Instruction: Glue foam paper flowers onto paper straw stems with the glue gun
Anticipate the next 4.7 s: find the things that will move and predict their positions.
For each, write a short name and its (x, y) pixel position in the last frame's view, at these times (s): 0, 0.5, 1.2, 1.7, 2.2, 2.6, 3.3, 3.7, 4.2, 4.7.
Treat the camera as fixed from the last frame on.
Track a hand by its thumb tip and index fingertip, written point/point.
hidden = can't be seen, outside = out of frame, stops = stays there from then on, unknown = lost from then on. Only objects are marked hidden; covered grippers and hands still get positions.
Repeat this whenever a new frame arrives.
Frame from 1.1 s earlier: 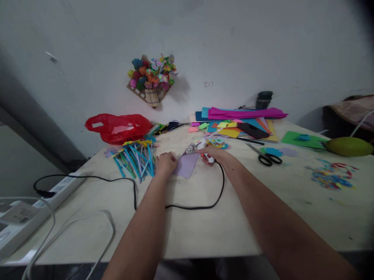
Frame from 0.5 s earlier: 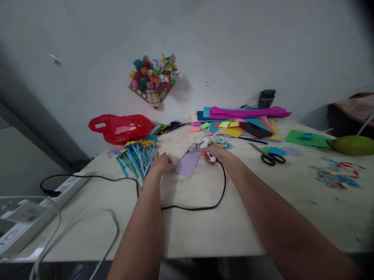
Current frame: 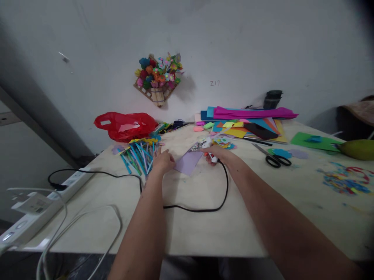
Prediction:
white hot glue gun: (211, 152) (208, 153) (206, 154) stops
right hand: (199, 149)/(205, 154) (197, 149)/(202, 155) (196, 152)/(202, 156) (194, 152)/(201, 157) (196, 151)/(200, 156) (196, 149)/(199, 154) (195, 150)/(198, 155) (196, 149)/(200, 154) (194, 150)/(198, 155) (192, 151)/(197, 155)

